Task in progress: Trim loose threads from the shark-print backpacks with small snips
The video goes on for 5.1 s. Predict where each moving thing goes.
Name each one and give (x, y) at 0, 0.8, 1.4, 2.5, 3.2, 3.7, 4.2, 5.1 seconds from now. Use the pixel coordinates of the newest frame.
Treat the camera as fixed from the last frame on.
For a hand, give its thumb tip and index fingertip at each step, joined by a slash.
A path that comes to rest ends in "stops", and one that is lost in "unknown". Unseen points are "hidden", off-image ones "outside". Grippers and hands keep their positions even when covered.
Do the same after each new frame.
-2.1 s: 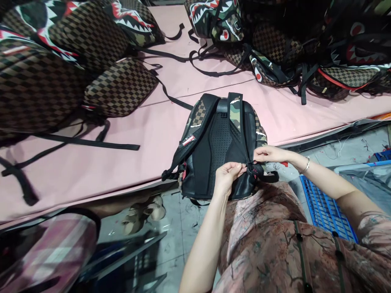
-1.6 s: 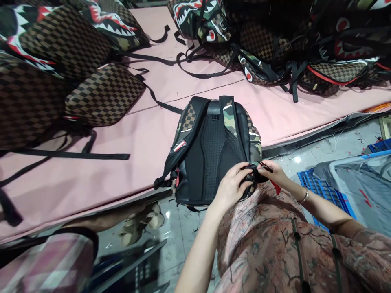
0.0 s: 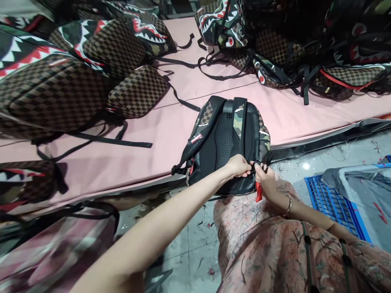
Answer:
small black snips with red ribbon: hidden (268, 165) (273, 188) (274, 169) (272, 170) (272, 169) (261, 165) (257, 162)
left hand: (252, 170)/(249, 169) (257, 174)/(252, 172) (253, 172)/(253, 171) (257, 172)/(255, 172) (257, 174)/(256, 172) (258, 173)/(256, 172) (246, 165)/(239, 176) (249, 167)/(246, 173)

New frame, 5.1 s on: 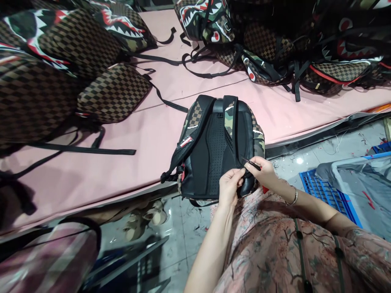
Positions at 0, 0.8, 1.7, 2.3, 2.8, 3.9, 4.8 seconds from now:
checkered and camo shark-print backpack: (220, 147) (220, 148) (219, 151) (211, 156) (209, 156) (215, 153) (214, 153)
small black snips with red ribbon: (252, 164) (266, 175) (268, 182) (254, 190) (251, 187) (246, 163) (258, 180)
left hand: (245, 169)/(242, 175) (242, 168)/(240, 176) (216, 179)/(219, 172) (188, 196)/(196, 188) (237, 195)/(241, 203) (238, 194)/(235, 187) (234, 193)/(235, 188)
right hand: (246, 165)/(248, 169) (260, 175)/(257, 172) (256, 183)/(262, 186) (248, 194)/(253, 194) (245, 196)/(243, 189) (239, 172)/(243, 172) (254, 187)/(249, 183)

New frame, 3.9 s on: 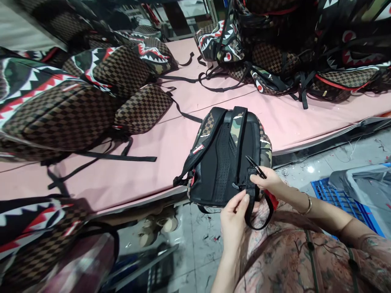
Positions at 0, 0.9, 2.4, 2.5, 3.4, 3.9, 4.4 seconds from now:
checkered and camo shark-print backpack: (229, 158) (227, 158) (217, 173) (215, 175) (214, 172) (215, 173) (211, 174)
small black snips with red ribbon: (257, 168) (269, 184) (230, 147) (236, 150) (257, 175) (259, 173) (253, 156)
left hand: (250, 197)/(247, 191) (246, 196)/(246, 192) (230, 179)/(230, 172) (232, 185)/(231, 177) (239, 200)/(237, 188) (240, 202)/(240, 194) (236, 210)/(239, 204)
right hand: (250, 176)/(254, 176) (265, 191)/(260, 187) (224, 154)/(231, 155) (227, 149)/(235, 151) (248, 181)/(251, 177) (251, 180)/(252, 177) (247, 165)/(251, 162)

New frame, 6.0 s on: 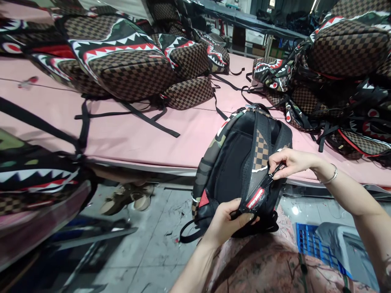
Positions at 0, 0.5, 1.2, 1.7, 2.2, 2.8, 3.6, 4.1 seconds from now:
checkered and camo shark-print backpack: (241, 171) (240, 172) (239, 173) (239, 174) (238, 174) (242, 175) (246, 176) (247, 177)
small black snips with red ribbon: (276, 171) (270, 177) (270, 169) (267, 173) (260, 178) (272, 182) (280, 187) (282, 188)
left hand: (255, 215)/(255, 214) (257, 214)/(256, 215) (244, 216)/(245, 219) (246, 213)/(247, 215) (250, 208)/(249, 210) (262, 199)/(259, 189) (275, 191)/(271, 184) (277, 190)/(274, 180)
right hand: (275, 181)/(274, 176) (268, 191)/(266, 186) (269, 176)/(266, 168) (267, 180)/(263, 175) (264, 186)/(258, 182) (278, 185)/(274, 178) (281, 190)/(280, 184) (283, 191)/(282, 188)

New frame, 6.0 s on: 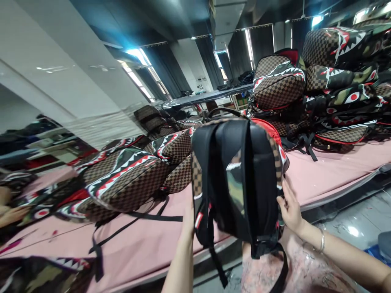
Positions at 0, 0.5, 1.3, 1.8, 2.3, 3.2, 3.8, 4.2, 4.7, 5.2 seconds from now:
checkered and camo shark-print backpack: (237, 184) (240, 180) (241, 182) (242, 182) (245, 183) (241, 184) (238, 188) (236, 190) (242, 192) (242, 193)
small black snips with red ribbon: hidden hidden (283, 202) (265, 195) (280, 183) (261, 169) (265, 194) (273, 140) (256, 164) (238, 166)
left hand: (193, 190)/(199, 184) (221, 195)/(215, 187) (244, 188)/(248, 192) (245, 188)/(248, 193) (252, 178)/(253, 179) (248, 150)/(246, 156) (176, 162)/(187, 165) (231, 216)/(222, 199) (220, 184)/(211, 174) (208, 171)/(210, 177)
right hand: (279, 200)/(282, 184) (282, 219)/(279, 199) (280, 200)/(275, 215) (266, 190)/(270, 210) (278, 177)/(274, 193) (259, 172)/(260, 173) (263, 196)/(266, 188) (268, 135)/(274, 136) (256, 170)/(257, 162) (234, 173)/(237, 167)

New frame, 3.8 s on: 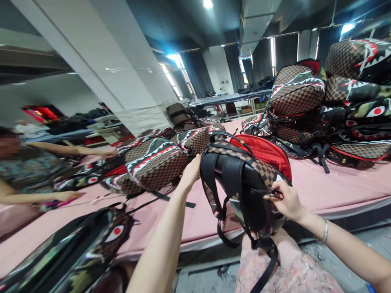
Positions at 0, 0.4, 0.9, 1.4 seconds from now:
small black snips with red ribbon: (269, 193) (284, 144) (265, 163) (249, 162)
left hand: (198, 152)/(206, 156) (237, 206)/(232, 189) (232, 176)/(226, 166) (224, 163)/(225, 168)
right hand: (267, 194)/(272, 188) (279, 140)/(285, 141) (264, 168)/(266, 162) (245, 168)/(248, 164)

